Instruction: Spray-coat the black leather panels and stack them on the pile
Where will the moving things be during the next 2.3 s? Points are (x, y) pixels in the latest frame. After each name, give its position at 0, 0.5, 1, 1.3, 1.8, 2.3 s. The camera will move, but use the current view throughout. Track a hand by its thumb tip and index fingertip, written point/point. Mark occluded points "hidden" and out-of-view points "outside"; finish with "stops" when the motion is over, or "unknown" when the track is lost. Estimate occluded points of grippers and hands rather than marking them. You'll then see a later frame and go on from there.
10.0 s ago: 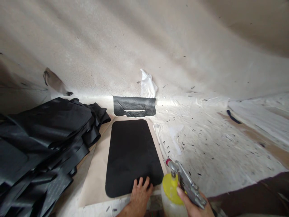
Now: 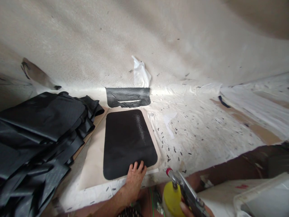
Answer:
spray gun with yellow-lidded cup: hidden hidden (180, 190) (176, 182) hidden hidden
left hand: (139, 190)/(146, 168) (140, 188)/(147, 169) (141, 189)/(150, 170) (139, 188)/(149, 168) (138, 174)/(142, 165) (133, 172)/(138, 168)

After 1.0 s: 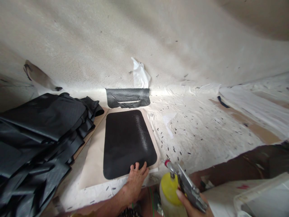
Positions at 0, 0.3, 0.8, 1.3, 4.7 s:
spray gun with yellow-lidded cup: (178, 187) (175, 180) hidden hidden hidden
left hand: (141, 188)/(150, 169) (139, 187)/(149, 168) (137, 173)/(141, 165) (132, 171)/(137, 167) unknown
right hand: (177, 186)/(175, 182) (174, 178)/(173, 175) unknown

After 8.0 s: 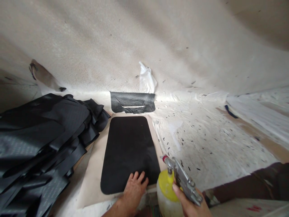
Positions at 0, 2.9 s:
left hand: (145, 191)/(149, 180) (149, 199)/(150, 182)

